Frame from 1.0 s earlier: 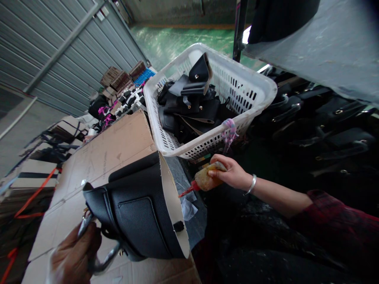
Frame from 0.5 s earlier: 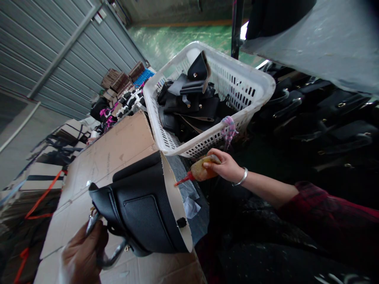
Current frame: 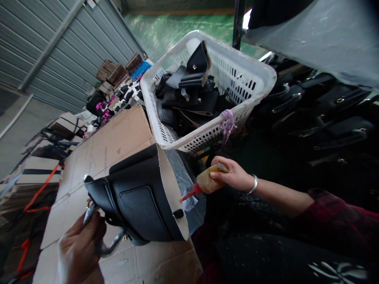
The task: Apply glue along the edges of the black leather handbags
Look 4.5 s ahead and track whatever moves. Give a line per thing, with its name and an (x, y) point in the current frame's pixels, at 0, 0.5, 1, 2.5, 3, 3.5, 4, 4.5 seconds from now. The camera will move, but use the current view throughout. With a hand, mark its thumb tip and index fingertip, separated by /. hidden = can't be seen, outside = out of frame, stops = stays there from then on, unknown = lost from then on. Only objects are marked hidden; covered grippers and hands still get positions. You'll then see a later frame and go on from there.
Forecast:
glue bottle with red nozzle: (208, 181) (209, 181) (211, 182) (216, 199) (210, 188) (216, 198) (214, 191) (215, 189)
right hand: (209, 175)/(215, 172) (212, 176)/(218, 173) (214, 175)/(219, 171) (219, 191)/(226, 188) (213, 183)/(220, 180) (219, 191)/(225, 189) (216, 185)/(223, 183) (218, 184)/(225, 183)

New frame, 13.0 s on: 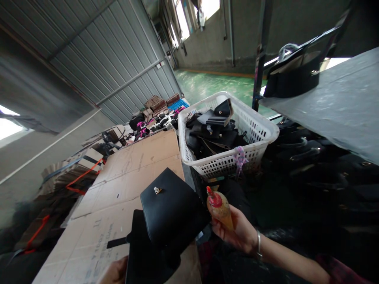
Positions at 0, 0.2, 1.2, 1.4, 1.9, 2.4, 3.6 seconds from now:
black leather handbag: hidden (168, 218) (165, 184) (168, 195) (168, 198) (168, 201) (168, 203)
glue bottle with red nozzle: (220, 210) (218, 212) (250, 192) (250, 187) (224, 175) (215, 166) (212, 172)
right hand: (216, 200)/(212, 206) (214, 202)/(209, 209) (254, 186)/(247, 183) (255, 180)/(257, 180) (229, 169)/(233, 171) (218, 162)/(222, 164) (214, 168)/(219, 168)

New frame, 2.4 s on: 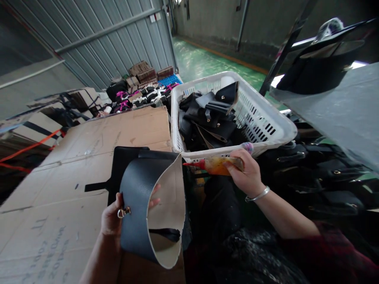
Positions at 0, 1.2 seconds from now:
glue bottle with red nozzle: (219, 166) (211, 171)
right hand: (224, 162)/(230, 164) (215, 166)/(220, 167)

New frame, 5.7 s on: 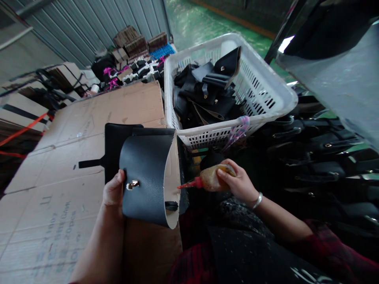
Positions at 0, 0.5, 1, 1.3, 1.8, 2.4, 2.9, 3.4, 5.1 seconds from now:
black leather handbag: hidden (134, 164) (137, 178) (135, 182) (136, 179) (139, 179) (139, 179) (138, 178) (137, 175)
glue bottle with red nozzle: (213, 179) (223, 173) (229, 175) (220, 180) (223, 188) (226, 195) (229, 195) (221, 187) (222, 189)
right hand: (216, 170)/(221, 172) (228, 163)/(229, 165) (236, 169)/(241, 168) (225, 172)/(229, 173) (226, 181)/(231, 180) (230, 187)/(237, 187) (234, 191)/(242, 193) (227, 181)/(232, 181) (228, 183)/(232, 182)

